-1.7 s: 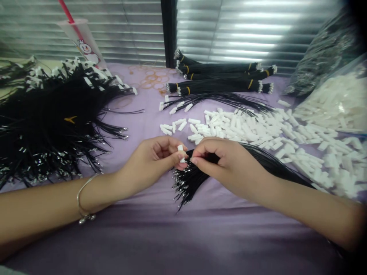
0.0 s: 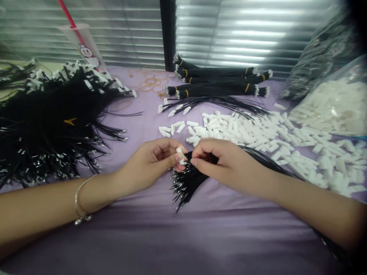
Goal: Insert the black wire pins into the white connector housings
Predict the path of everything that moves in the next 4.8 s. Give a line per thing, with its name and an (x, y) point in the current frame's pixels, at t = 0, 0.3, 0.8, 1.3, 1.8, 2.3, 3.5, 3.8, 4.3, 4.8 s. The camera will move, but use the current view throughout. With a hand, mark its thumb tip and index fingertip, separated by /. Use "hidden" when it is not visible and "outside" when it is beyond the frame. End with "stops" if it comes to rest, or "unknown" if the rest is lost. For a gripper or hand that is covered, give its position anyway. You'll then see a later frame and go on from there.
right hand: (195, 161)/(198, 167) (195, 162)/(200, 170) (192, 162)/(197, 169) (192, 162)/(195, 169) (191, 163)/(193, 171) (192, 164)/(189, 162) (197, 166)/(193, 166) stops

